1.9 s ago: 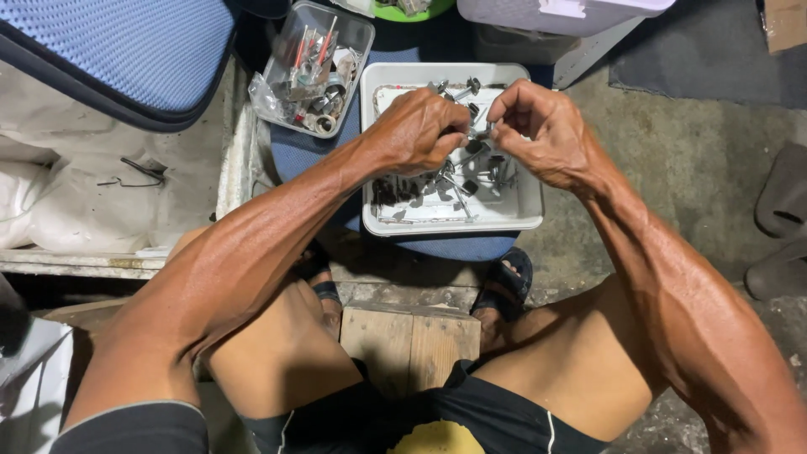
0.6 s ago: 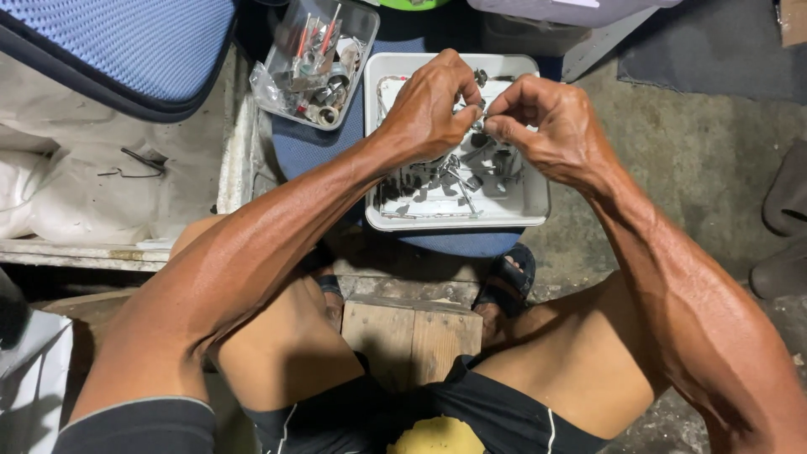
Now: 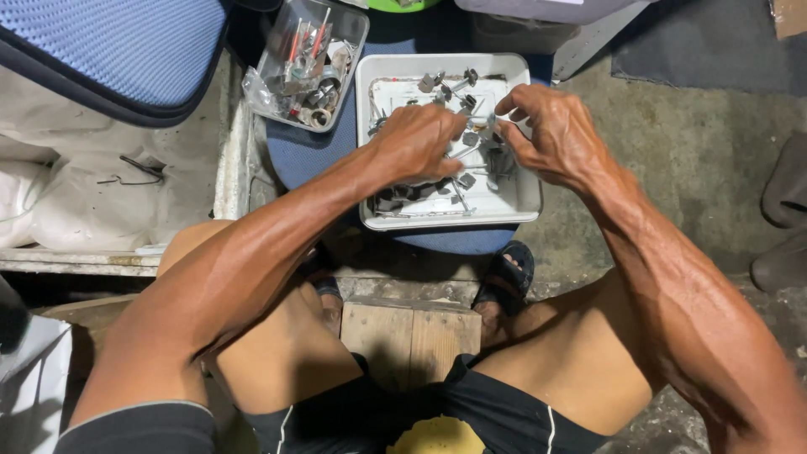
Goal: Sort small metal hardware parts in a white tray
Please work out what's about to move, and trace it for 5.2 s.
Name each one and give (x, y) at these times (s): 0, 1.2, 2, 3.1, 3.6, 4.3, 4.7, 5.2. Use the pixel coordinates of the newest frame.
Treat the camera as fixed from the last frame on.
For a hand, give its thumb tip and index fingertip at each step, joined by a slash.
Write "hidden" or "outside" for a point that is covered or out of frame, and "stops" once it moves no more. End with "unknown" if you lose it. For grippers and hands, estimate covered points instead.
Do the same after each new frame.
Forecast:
metal screw with washer: (494, 124) (478, 120) hidden hidden hidden hidden hidden hidden
metal screw with washer: hidden hidden hidden (478, 113) (489, 88) (479, 116) (499, 100) (493, 74)
left hand: (453, 163)/(445, 146) (487, 127)/(473, 124) (445, 96)/(427, 90) (468, 117)/(468, 109) (468, 96)/(467, 108) (463, 116)/(470, 118) (462, 95)/(460, 103) (490, 79)/(473, 60)
right hand: (501, 120)/(502, 118) (489, 115)/(493, 134) (483, 128)/(487, 120) (480, 117)/(480, 111) (493, 91)/(499, 81) (483, 112)/(489, 113) (497, 94)/(501, 91) (488, 81)/(505, 78)

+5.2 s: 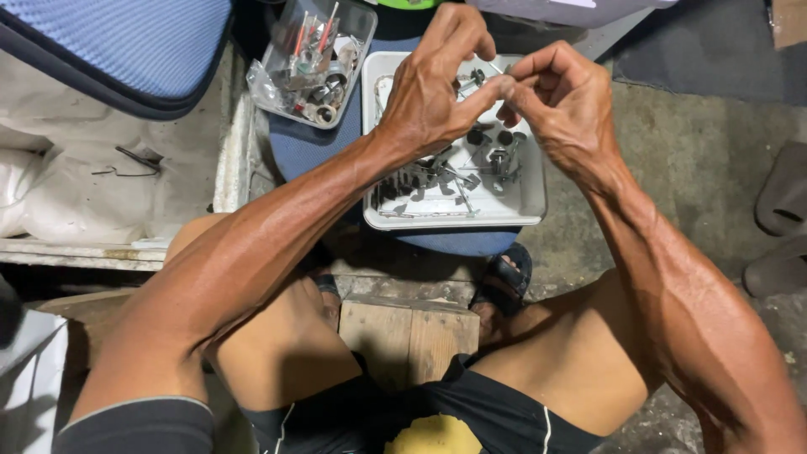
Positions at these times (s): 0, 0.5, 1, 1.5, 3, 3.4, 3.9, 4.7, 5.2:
left hand: (502, 81)/(486, 61) (445, 77)/(448, 83) (435, 116)/(424, 116) (437, 84)/(434, 88) (437, 111)/(435, 124) (441, 100)/(446, 109) (447, 91)/(449, 105) (484, 102)/(481, 112) (487, 98)/(481, 111)
right hand: (498, 83)/(515, 80) (480, 122)/(483, 121) (479, 133)/(479, 133) (485, 115)/(482, 119) (499, 127)/(489, 133) (496, 165)/(483, 141) (500, 127)/(496, 132) (498, 113)/(495, 115) (485, 117)/(496, 122)

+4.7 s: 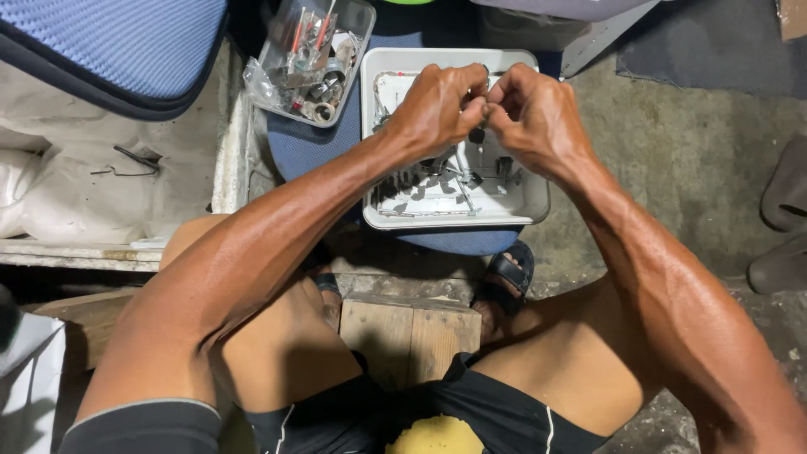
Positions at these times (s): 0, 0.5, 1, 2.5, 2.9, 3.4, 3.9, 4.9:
metal screw with washer: (484, 108) (488, 111) (507, 133) hidden hidden hidden hidden hidden
metal screw with washer: hidden hidden hidden (478, 133) (472, 136) (472, 120) (504, 99) hidden
left hand: (484, 97)/(482, 107) (487, 93)/(482, 106) (419, 113)/(411, 134) (438, 106)/(441, 99) (443, 112)/(449, 108) (458, 112)/(462, 114) (416, 74)/(429, 89) (444, 135)/(448, 140)
right hand: (498, 108)/(495, 110) (485, 113)/(497, 118) (534, 148)/(512, 128) (488, 139)/(488, 138) (480, 140)/(481, 144) (482, 131)/(485, 126) (510, 88)/(508, 65) (499, 157)/(492, 155)

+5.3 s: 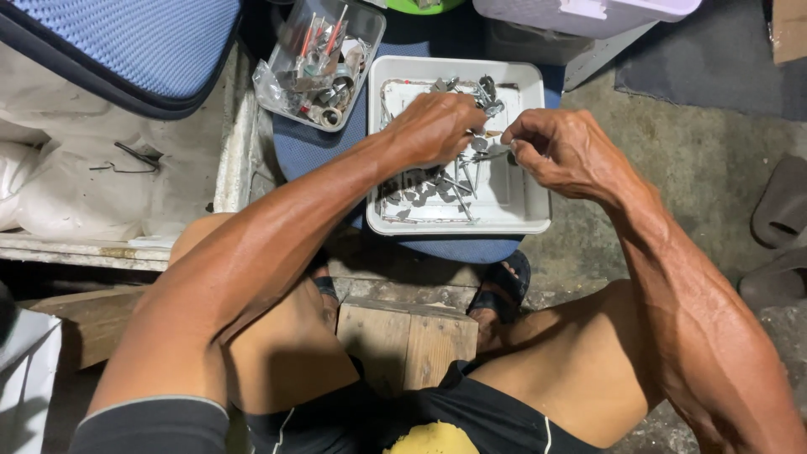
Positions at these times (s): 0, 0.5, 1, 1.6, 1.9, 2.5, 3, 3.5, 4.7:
metal screw with washer: (509, 144) (513, 143) (506, 141) (497, 134) (511, 112) hidden hidden hidden hidden
left hand: (463, 133)/(475, 139) (474, 139)/(478, 149) (481, 116)/(480, 119) (502, 122)/(494, 127) (477, 81)/(484, 93) (443, 101)/(446, 110) (420, 114)/(422, 116) (409, 100)/(425, 104) (475, 110)/(470, 120)
right hand: (519, 151)/(513, 150) (523, 146)/(513, 139) (513, 141)/(502, 142) (508, 134)/(504, 113) (522, 115)/(518, 103) (516, 144)/(503, 134) (513, 121)/(505, 122) (484, 129)/(470, 115) (487, 120)/(487, 106)

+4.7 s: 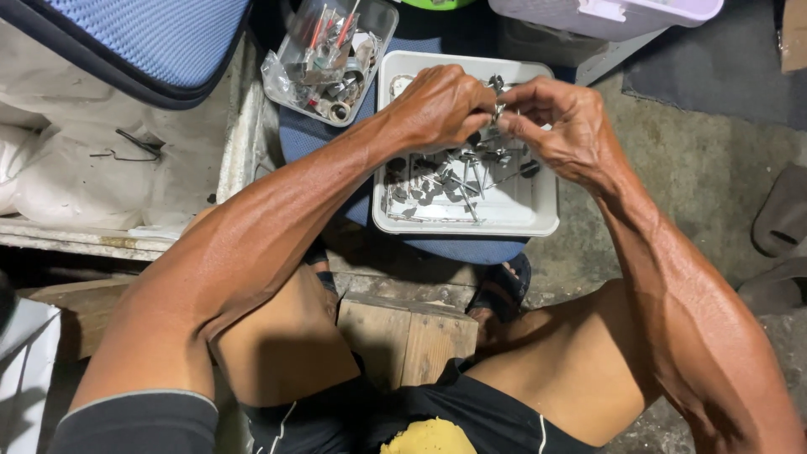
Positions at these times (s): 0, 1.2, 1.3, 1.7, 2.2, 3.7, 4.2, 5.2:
metal screw with washer: (497, 112) (520, 127) (520, 129) (526, 111) (516, 112) hidden hidden hidden
left hand: (485, 111)/(479, 121) (472, 127)/(463, 138) (473, 130)/(472, 133) (495, 103)/(492, 101) (501, 108)/(504, 113) (486, 101)/(482, 103) (487, 104)/(487, 103) (463, 107)/(459, 131)
right hand: (498, 122)/(499, 107) (532, 123)/(521, 124) (539, 125)/(518, 126) (538, 104)/(535, 104) (533, 109)/(524, 114) (519, 134)/(520, 127) (513, 131)/(518, 127) (499, 122)/(501, 118)

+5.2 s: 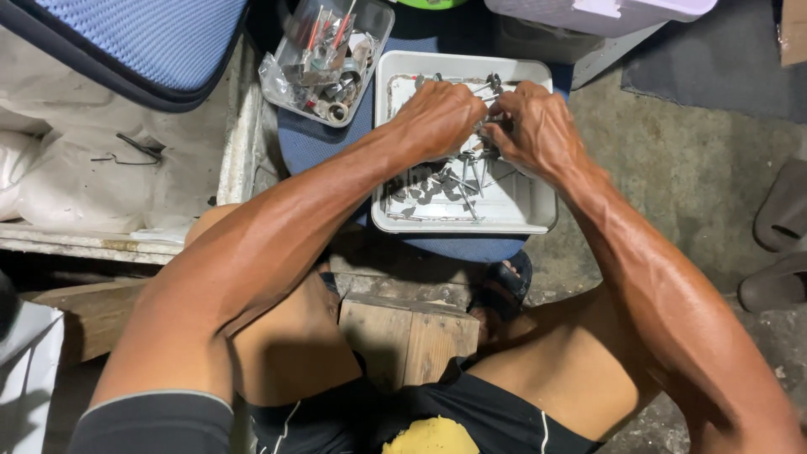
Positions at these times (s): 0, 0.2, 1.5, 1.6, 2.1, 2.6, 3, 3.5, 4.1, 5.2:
metal screw with washer: hidden hidden hidden hidden hidden hidden (486, 136) (498, 133) (510, 148) (500, 130)
left hand: (461, 105)/(458, 130) (472, 115)/(468, 132) (476, 97)/(473, 98) (478, 100)/(475, 100) (495, 114)/(495, 118) (442, 176)/(442, 171) (440, 148)/(434, 138) (473, 191)/(471, 184) (468, 125)/(470, 118) (483, 131)/(496, 129)
right hand: (497, 120)/(499, 116) (511, 119)/(509, 120) (511, 122)/(508, 122) (508, 123)/(505, 122) (503, 123)/(504, 121) (487, 168)/(484, 155) (497, 152)/(499, 143) (506, 137)/(509, 124) (515, 150)/(516, 140) (503, 141)/(509, 109)

